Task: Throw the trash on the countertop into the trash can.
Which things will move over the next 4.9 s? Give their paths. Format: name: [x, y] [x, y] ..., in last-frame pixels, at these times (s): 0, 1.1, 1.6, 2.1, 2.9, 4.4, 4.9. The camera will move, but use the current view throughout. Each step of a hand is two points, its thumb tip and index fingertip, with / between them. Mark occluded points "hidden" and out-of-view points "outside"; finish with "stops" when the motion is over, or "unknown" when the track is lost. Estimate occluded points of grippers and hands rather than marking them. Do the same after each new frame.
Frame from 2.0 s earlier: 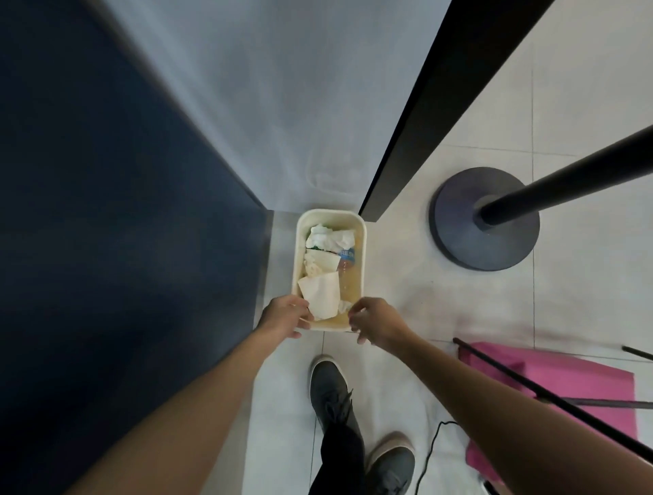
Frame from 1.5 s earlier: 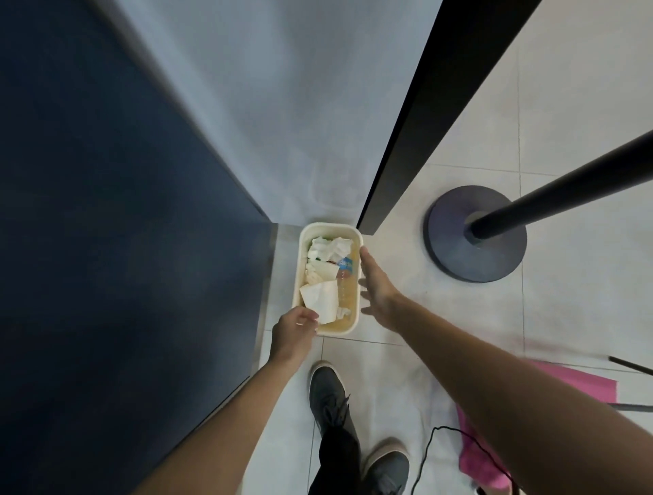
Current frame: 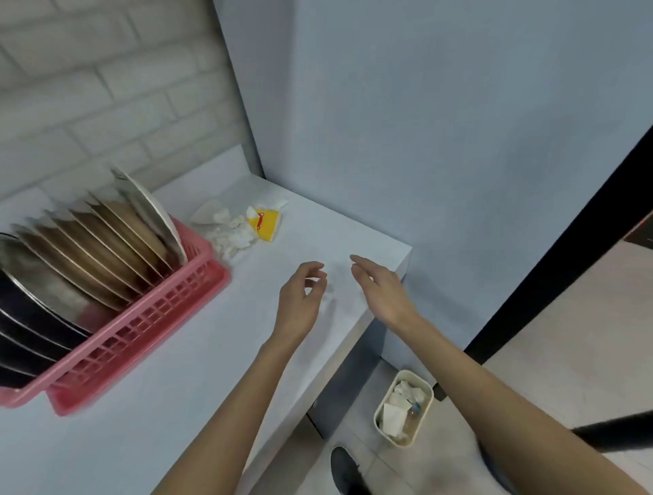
crumpled white tissue: [237, 241] [239, 223] [271, 257] [282, 261] [306, 263] [353, 418] [376, 424]
crumpled white tissue: hidden hidden [238, 239] [235, 241] [263, 235] [417, 381] [423, 426]
left hand: [323, 275]/[324, 264] [256, 253]/[254, 241] [269, 271]/[265, 264] [292, 280]/[280, 259] [306, 273]/[312, 269] [373, 393]/[362, 438] [381, 406]/[367, 439]
right hand: [356, 265]/[350, 255] [301, 250]/[312, 245] [305, 252]/[311, 246] [240, 247]/[237, 229] [270, 241]/[269, 240] [387, 380]/[422, 399] [413, 413]/[428, 454]

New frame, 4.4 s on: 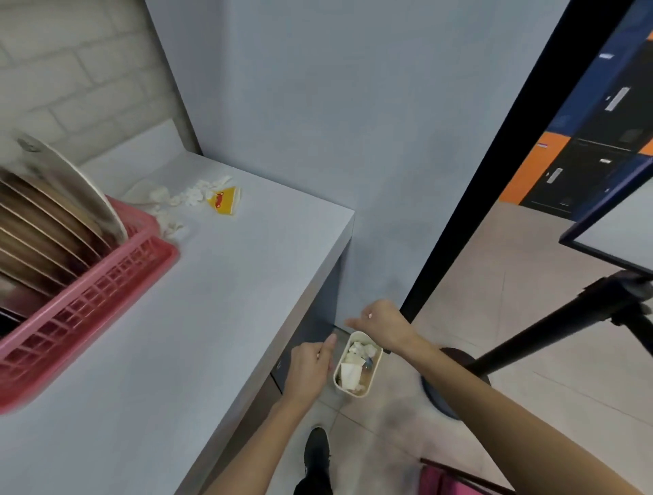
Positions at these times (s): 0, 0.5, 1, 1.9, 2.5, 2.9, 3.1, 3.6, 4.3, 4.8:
crumpled white tissue: [318, 355] [336, 370] [346, 379] [351, 384] stops
crumpled white tissue: [369, 315] [376, 364] [381, 394] [362, 383] stops
left hand: [333, 334]/[327, 373] [340, 350]/[331, 378] [345, 371]/[348, 372] [347, 381]/[347, 365] [353, 387]/[359, 383] [360, 385]/[368, 380] [364, 385]/[368, 374] [299, 336]/[306, 323] [236, 225]/[234, 210] [233, 218]/[226, 206]
right hand: [344, 321]/[374, 328] [367, 350]/[382, 378] [388, 377]/[381, 384] [363, 384]/[368, 375] [373, 391]/[369, 390] [382, 389]/[373, 384] [380, 390]/[373, 379] [338, 324]/[329, 323] [286, 248]/[280, 249] [257, 214]/[253, 218]

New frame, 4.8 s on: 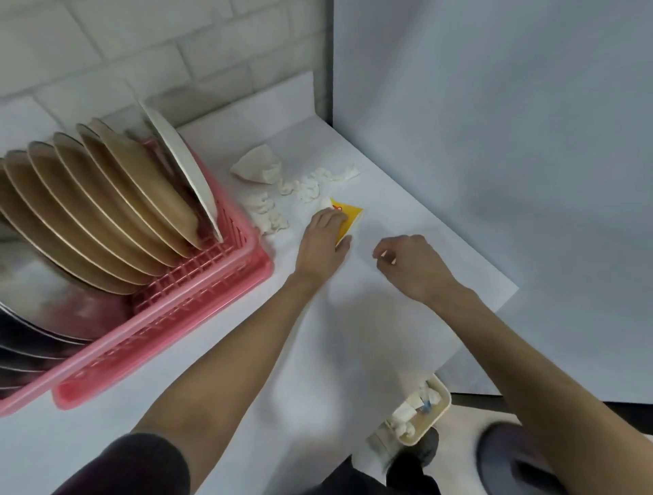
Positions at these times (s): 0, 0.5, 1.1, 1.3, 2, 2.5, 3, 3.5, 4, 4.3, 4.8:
flattened yellow paper cup: [345, 216] [343, 219] [345, 220] [344, 217] [378, 297] [442, 455] [441, 465] [427, 402] [425, 392] [419, 392] [419, 392]
flattened white paper cup: [257, 165] [257, 165] [254, 140] [277, 140] [473, 335] outside outside [421, 438] [411, 410] stops
left hand: [346, 238]/[342, 217] [333, 236]/[336, 211] [335, 234]/[342, 215] [329, 234]/[339, 215] [377, 311]/[381, 313] [451, 489]/[448, 469] [454, 483]/[446, 471] [424, 407]/[423, 401] [420, 394]/[421, 393] [411, 404]/[421, 398] [410, 408]/[423, 400]
right hand: [382, 259]/[374, 259] [278, 172]/[279, 160] [254, 162]/[272, 139] [277, 164]/[299, 144] [465, 366]/[490, 359] outside outside [426, 456]/[426, 446] [412, 430]/[416, 421] [402, 429]/[409, 419] [406, 434]/[414, 422]

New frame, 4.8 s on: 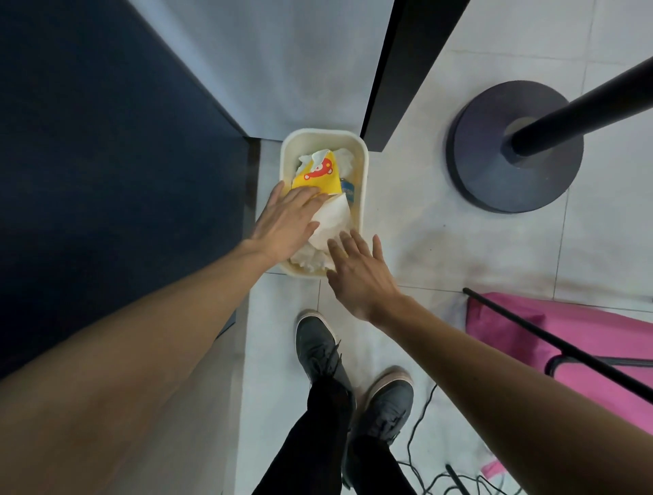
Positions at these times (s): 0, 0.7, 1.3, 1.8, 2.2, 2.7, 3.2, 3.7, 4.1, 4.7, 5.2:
left hand: [314, 219]/[324, 188] [285, 356]/[277, 286] unknown
right hand: [330, 266]/[333, 234] [431, 391]/[439, 288] unknown

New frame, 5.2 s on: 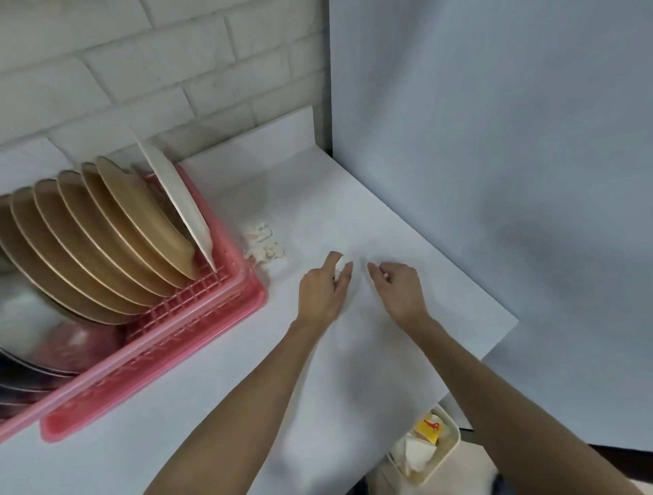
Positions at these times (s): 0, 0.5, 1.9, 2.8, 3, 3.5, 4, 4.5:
crumpled white tissue wad: [341, 267] [411, 403] [421, 469] [433, 423] stops
twisted white tissue strip: [386, 276] [457, 450] hidden hidden hidden hidden hidden hidden
left hand: [347, 262]/[341, 259] [420, 414]/[430, 400] [443, 477]/[437, 485] [439, 431]/[444, 422] [437, 433]/[442, 426] [429, 464]/[439, 455] outside outside
right hand: [371, 264]/[387, 289] [452, 409]/[465, 457] outside [418, 465]/[425, 453] [422, 471]/[429, 456] outside/[455, 477] outside outside

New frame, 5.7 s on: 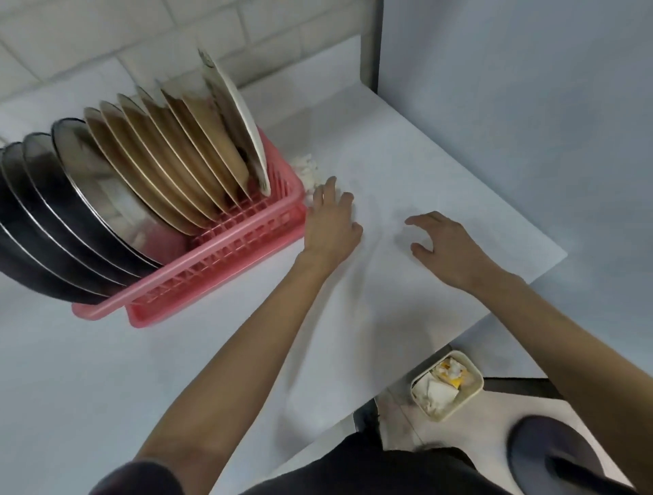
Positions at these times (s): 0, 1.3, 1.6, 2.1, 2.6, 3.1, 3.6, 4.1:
stained crumpled tissue: [309, 181] [314, 197] [323, 198] [361, 214] [383, 234] [479, 372] [483, 411] [454, 396]
small twisted white tissue: [304, 163] [305, 165] [310, 172] [386, 192] [467, 280] [535, 400] [549, 462] [495, 427]
left hand: [350, 224]/[347, 198] [351, 217]/[347, 190] [340, 219]/[349, 197] [347, 215]/[362, 198] [395, 235]/[399, 234] [523, 330]/[513, 365] [490, 436]/[501, 432] [467, 409]/[469, 402]
right hand: [415, 243]/[406, 220] [319, 170]/[300, 147] [314, 170]/[305, 167] [385, 194]/[379, 193] [465, 284]/[465, 282] [541, 403]/[527, 397] [551, 472]/[542, 456] [491, 423]/[489, 419]

